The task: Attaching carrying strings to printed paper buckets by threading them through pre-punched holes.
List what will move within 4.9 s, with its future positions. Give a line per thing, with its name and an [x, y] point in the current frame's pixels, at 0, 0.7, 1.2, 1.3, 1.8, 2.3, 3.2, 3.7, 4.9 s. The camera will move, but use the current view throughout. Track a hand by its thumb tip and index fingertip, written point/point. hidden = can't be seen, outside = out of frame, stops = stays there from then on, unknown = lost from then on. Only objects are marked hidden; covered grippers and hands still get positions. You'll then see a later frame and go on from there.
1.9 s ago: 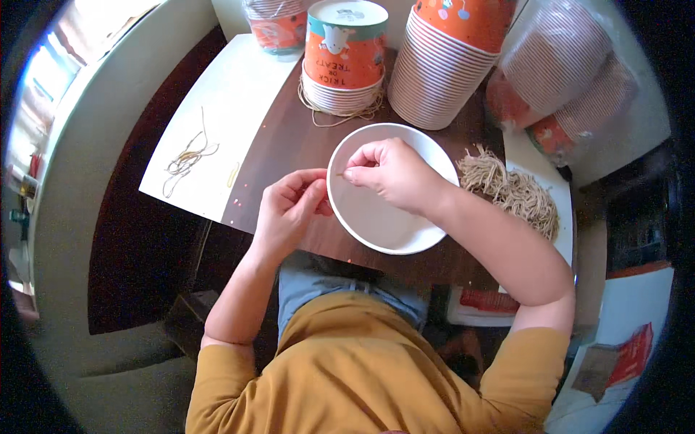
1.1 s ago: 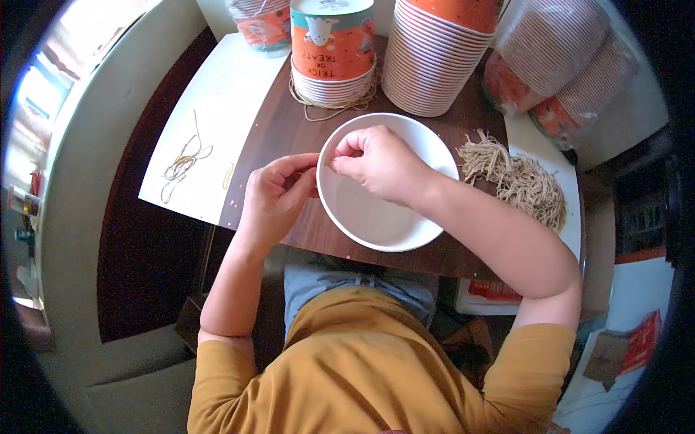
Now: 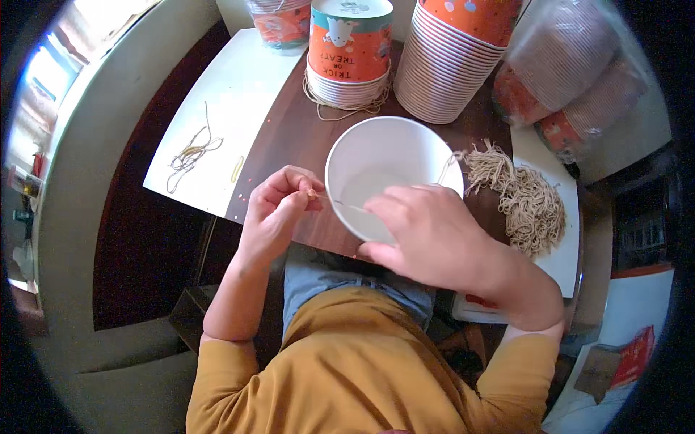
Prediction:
orange printed paper bucket: [393, 179] [394, 194] [386, 178] [388, 178] [385, 184] [312, 152] [296, 155] [298, 160] [334, 155]
beige carrying string: [347, 205] [327, 205] [327, 200] [327, 205] [340, 232] [290, 196] [287, 183] [283, 202] [296, 170]
left hand: [306, 187]/[313, 192] [326, 216]/[340, 216] [327, 218]/[331, 212] [328, 224]/[329, 216] [326, 241]/[322, 234] [315, 223]/[309, 219] [305, 231]/[304, 226] [292, 233]/[287, 233] [267, 235]/[272, 237]
right hand: [372, 253]/[375, 209] [326, 187]/[332, 174] [355, 233]/[353, 221] [353, 235]/[357, 226] [356, 263]/[354, 253] [330, 225]/[328, 215] [325, 210]/[310, 212] [330, 214]/[316, 219] [328, 228]/[330, 221]

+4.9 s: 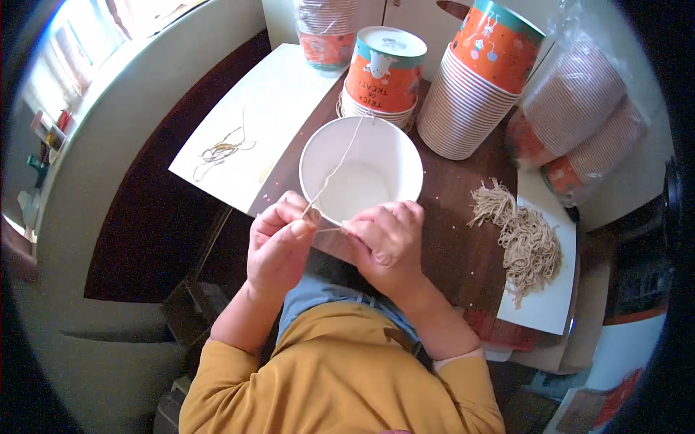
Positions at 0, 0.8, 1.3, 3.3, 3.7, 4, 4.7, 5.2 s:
orange printed paper bucket: [361, 171] [322, 99] [388, 25] [385, 67] stops
orange printed paper bucket: [496, 47] [496, 47] [496, 47] [459, 148] [413, 179] [403, 190] stops
beige carrying string: hidden hidden hidden hidden hidden hidden [452, 177] [399, 153]
left hand: [299, 227]/[303, 229] [261, 110]/[272, 94] [379, 45]/outside [441, 389]/[524, 421] [385, 224]/[391, 217] [376, 247]/[401, 225] [433, 213]/[433, 184] [385, 161]/[384, 156]
right hand: [348, 233]/[351, 227] [401, 117]/[390, 72] [411, 50]/[417, 15] [495, 193]/[486, 186] [435, 228]/[429, 230] [506, 191]/[507, 187] [469, 172]/[464, 168] [403, 160]/[386, 138]

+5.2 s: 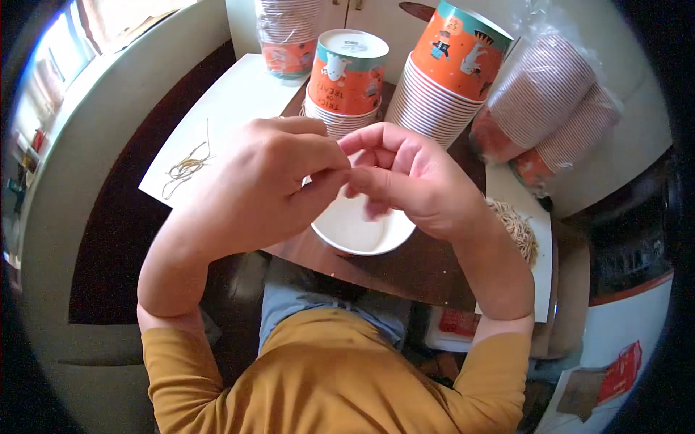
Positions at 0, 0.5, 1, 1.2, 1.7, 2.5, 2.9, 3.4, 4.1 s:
orange printed paper bucket: [363, 212] [363, 212] [366, 199] [366, 198] [366, 199] [367, 212] [361, 218] [361, 219] [313, 196]
beige carrying string: [350, 168] [324, 213] [310, 214] [310, 213] [306, 216] [341, 249] [326, 289] [327, 273] [307, 263]
left hand: [335, 177]/[334, 172] [292, 220]/[293, 207] [293, 222]/[294, 207] [294, 223]/[296, 209] [299, 224]/[298, 216] [325, 263]/[333, 243] [329, 273]/[331, 266] [318, 274]/[317, 269] [312, 260]/[307, 255]
right hand: [352, 176]/[337, 154] [331, 212]/[331, 212] [322, 211]/[320, 210] [323, 210]/[321, 209] [314, 215]/[313, 211] [353, 245]/[360, 242] [348, 294]/[349, 274] [342, 293]/[337, 277] [324, 263]/[319, 256]

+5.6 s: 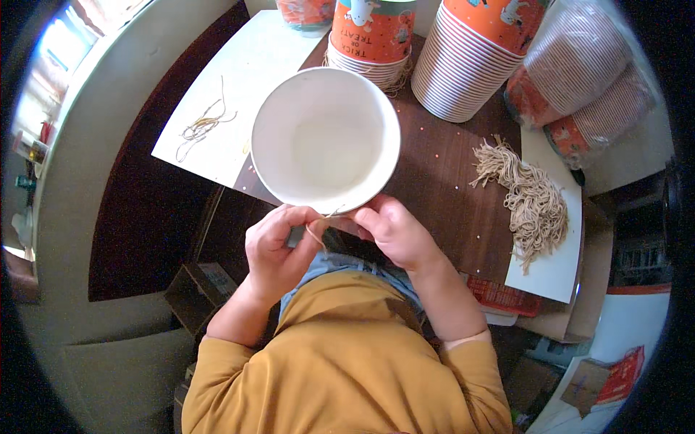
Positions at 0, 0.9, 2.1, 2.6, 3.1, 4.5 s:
orange printed paper bucket: [326, 142] [290, 148] [291, 154] [294, 167] [420, 156] [425, 164]
beige carrying string: [315, 226] [310, 218] [318, 233] [336, 230] [350, 170] [468, 134]
left hand: [320, 223]/[316, 221] [317, 211]/[314, 209] [326, 232]/[322, 228] [324, 253]/[325, 249] [305, 196]/[310, 189] [366, 158]/[360, 103]
right hand: [350, 211]/[339, 214] [330, 217]/[332, 196] [346, 219]/[335, 209] [354, 203]/[355, 188] [468, 117]/[470, 108] [380, 177]/[374, 153]

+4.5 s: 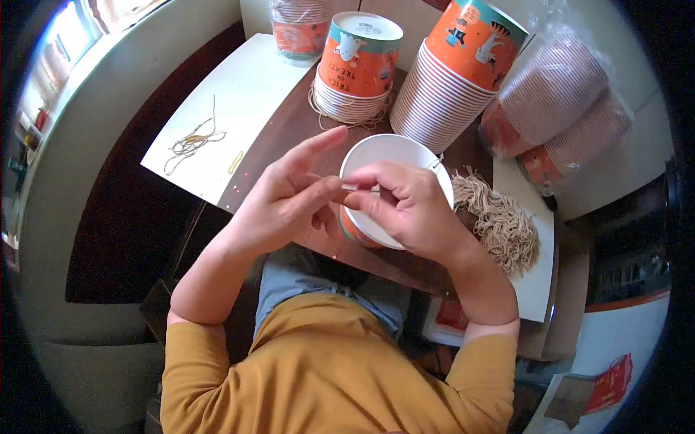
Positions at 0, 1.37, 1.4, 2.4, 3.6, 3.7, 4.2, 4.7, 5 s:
orange printed paper bucket: [395, 190] [389, 189] [389, 189] [378, 193] [340, 161] [326, 157] [297, 157] stops
beige carrying string: [434, 164] [365, 217] [366, 220] [351, 226] [339, 180] [327, 165] [287, 159] [285, 168] [294, 165]
left hand: [342, 183]/[341, 134] [340, 230]/[339, 224] [339, 231]/[339, 226] [331, 219]/[336, 218] [325, 222]/[326, 214] [322, 219]/[322, 212] [310, 221]/[306, 214] [304, 223]/[299, 216] [301, 223]/[299, 216]
right hand: [354, 200]/[350, 179] [378, 225]/[379, 219] [383, 228]/[384, 221] [362, 232]/[367, 218] [349, 227]/[346, 217] [341, 226]/[341, 215] [328, 216]/[315, 205] [327, 218]/[311, 210] [324, 222]/[308, 215]

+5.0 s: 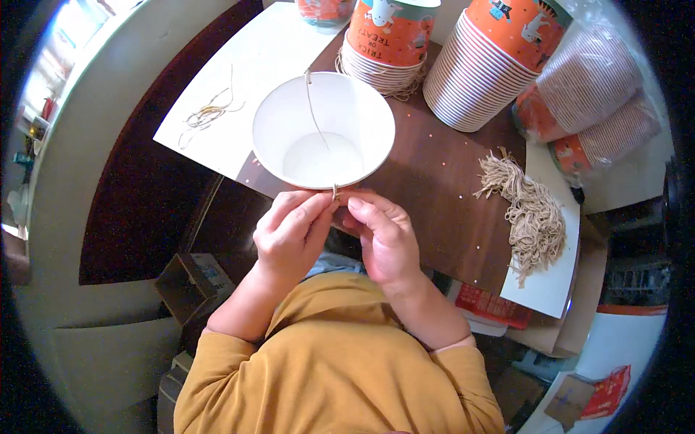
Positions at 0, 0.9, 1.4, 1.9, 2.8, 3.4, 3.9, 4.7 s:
orange printed paper bucket: [392, 29] [392, 29] [392, 29] [392, 29] [392, 29] outside [384, 43] hidden
orange printed paper bucket: [324, 131] [326, 123] [368, 128] [373, 138] [380, 167] outside outside [396, 13]
beige carrying string: [323, 137] [314, 134] [347, 185] [344, 192] [315, 151] hidden hidden hidden
left hand: [329, 202]/[327, 195] [319, 201]/[312, 202] [338, 195]/[335, 193] [340, 200]/[336, 196] [269, 159]/[273, 167] outside [398, 11]/outside [418, 169]/[420, 141]
right hand: [355, 202]/[337, 193] [348, 186]/[333, 188] [349, 204]/[357, 184] [334, 212]/[345, 200] [421, 138]/[426, 128] [471, 38]/outside [427, 6]/outside [534, 3]/[543, 1]

